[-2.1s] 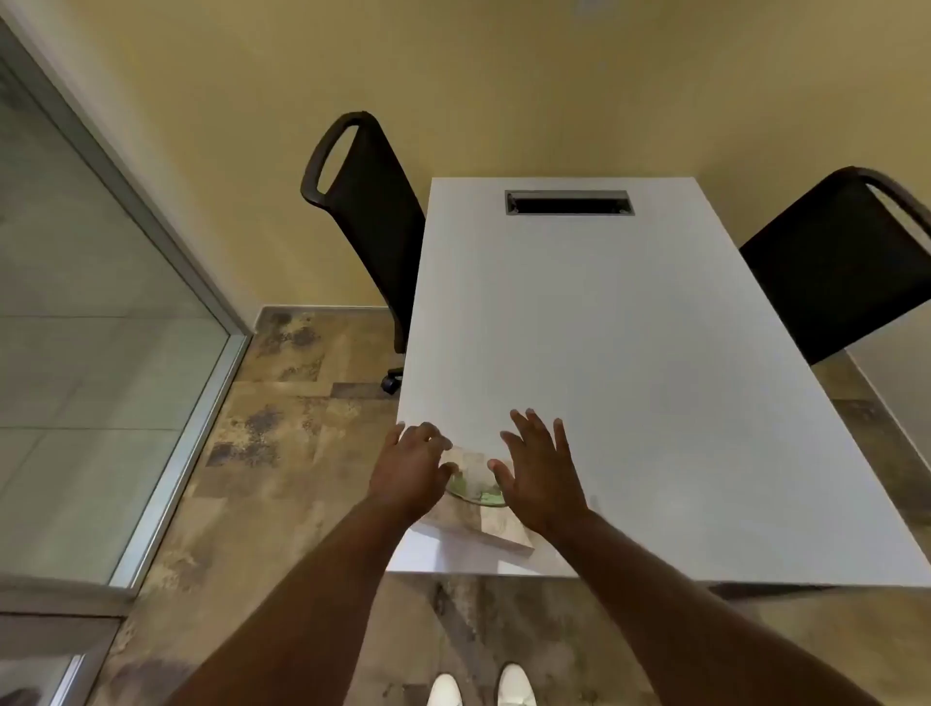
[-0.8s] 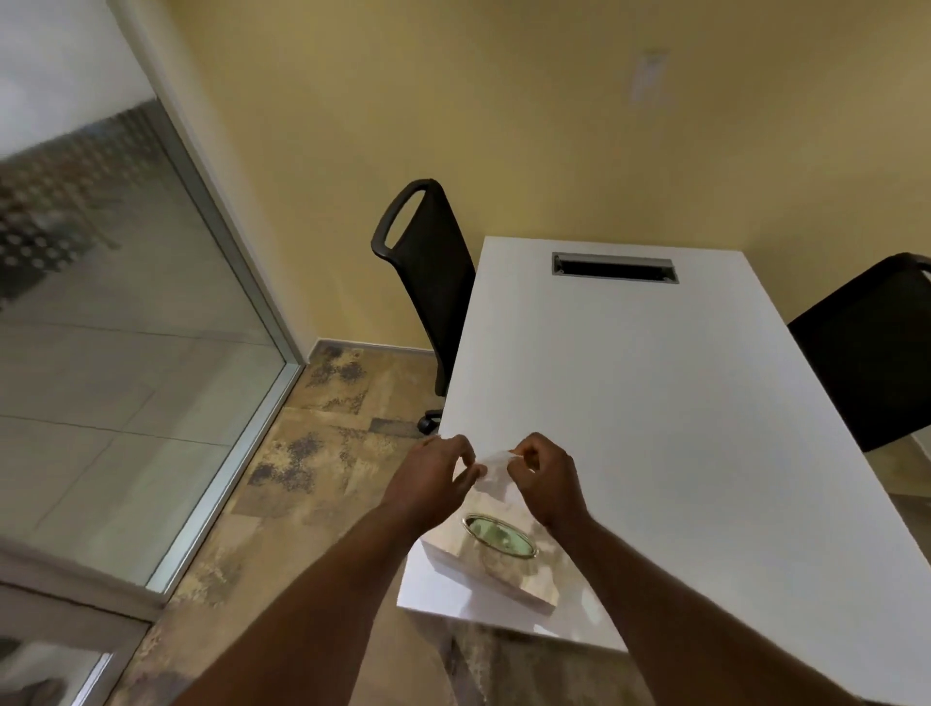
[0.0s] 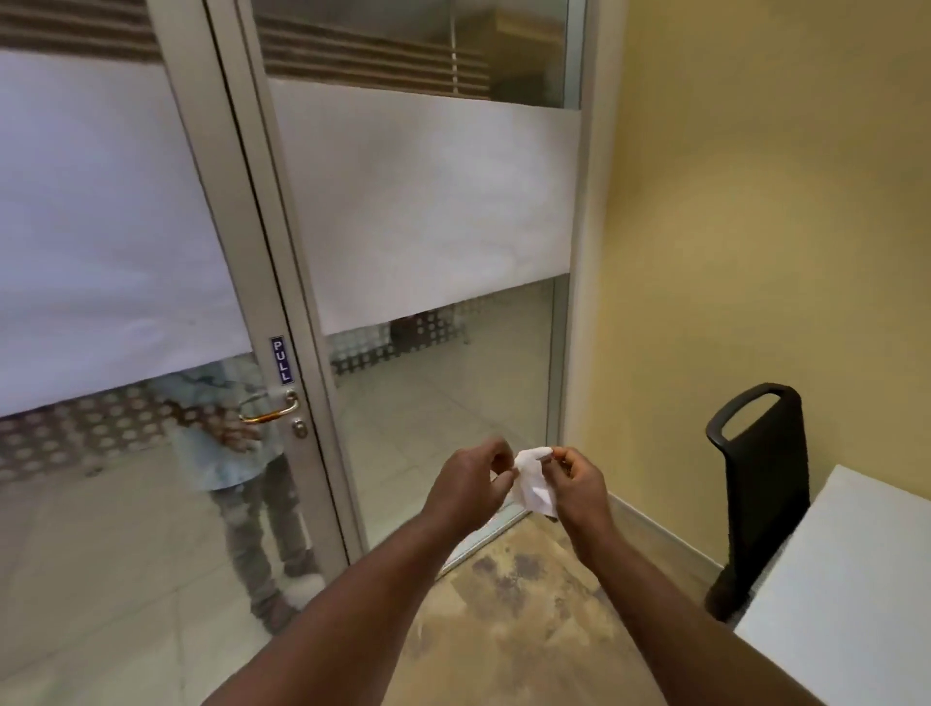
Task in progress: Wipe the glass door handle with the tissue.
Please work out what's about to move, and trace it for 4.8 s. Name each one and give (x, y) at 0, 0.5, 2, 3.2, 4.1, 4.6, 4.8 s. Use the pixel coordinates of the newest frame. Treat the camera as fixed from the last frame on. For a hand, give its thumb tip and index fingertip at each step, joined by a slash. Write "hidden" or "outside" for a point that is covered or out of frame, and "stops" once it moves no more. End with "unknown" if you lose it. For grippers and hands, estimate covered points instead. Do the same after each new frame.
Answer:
white tissue: (534, 480) (353, 439) (293, 372) (284, 401) (272, 411) (236, 417) (230, 413)
left hand: (512, 473)/(508, 467) (321, 420)/(327, 407) (198, 299)/(181, 268) stops
right hand: (544, 458)/(535, 457) (346, 428)/(350, 437) (301, 368)/(291, 362) (293, 399)/(281, 395) (286, 424)/(271, 413) (243, 430)/(246, 426) (229, 410)/(238, 414)

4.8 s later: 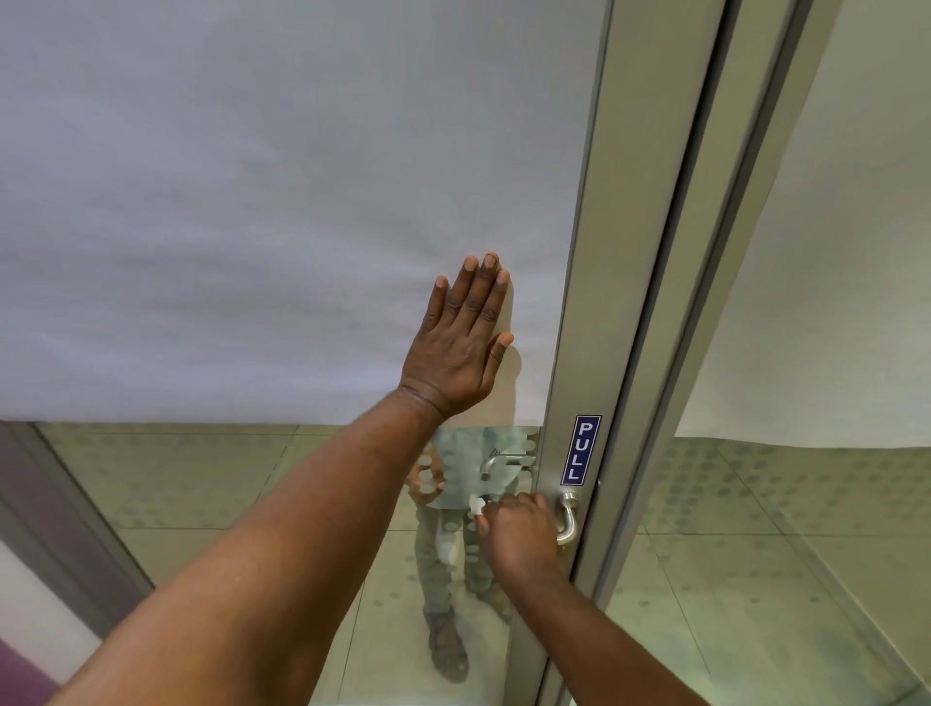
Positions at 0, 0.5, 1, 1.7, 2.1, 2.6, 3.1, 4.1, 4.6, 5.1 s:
white tissue: (479, 507) (525, 502) (515, 535) (489, 513) (553, 535) (576, 520) (578, 533) (497, 527) (477, 519) (501, 561)
right hand: (479, 510)/(489, 513) (534, 495)/(536, 480) (532, 521)/(517, 516) (487, 531)/(481, 525) (573, 564)/(550, 537) (587, 539)/(575, 513) (569, 548)/(570, 525) (482, 552)/(490, 534) (463, 544)/(464, 523) (498, 581)/(485, 552)

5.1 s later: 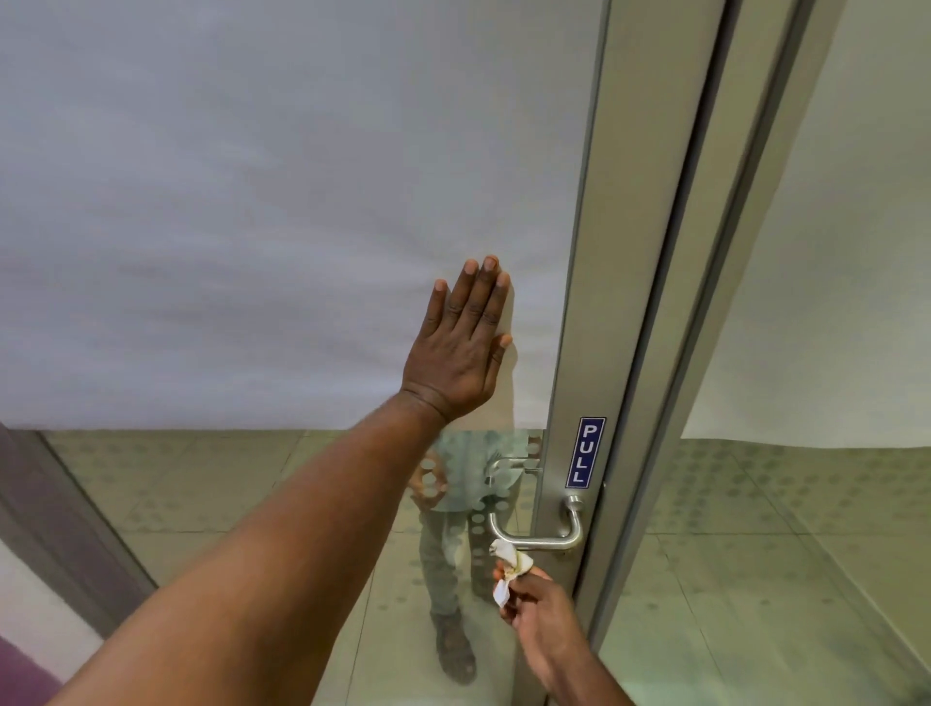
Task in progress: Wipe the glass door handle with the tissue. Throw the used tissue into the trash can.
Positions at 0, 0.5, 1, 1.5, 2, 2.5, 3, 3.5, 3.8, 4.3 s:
white tissue: (508, 566) (605, 532) (560, 519) (593, 532) (532, 543) (510, 468) (466, 455) (283, 492) (78, 548) outside
left hand: (499, 331)/(495, 270) (501, 331)/(496, 268) (502, 332)/(497, 272) (501, 331)/(498, 271) (501, 332)/(497, 271) (487, 356)/(483, 296) (441, 456)/(439, 402) (248, 496)/(260, 477) (38, 579)/(56, 540) outside
right hand: (504, 587)/(491, 557) (609, 543)/(604, 525) (581, 524)/(576, 510) (582, 554)/(585, 538) (530, 565)/(528, 552) (525, 486)/(526, 466) (463, 448)/(469, 436) (284, 508)/(292, 468) (71, 573)/(72, 543) outside

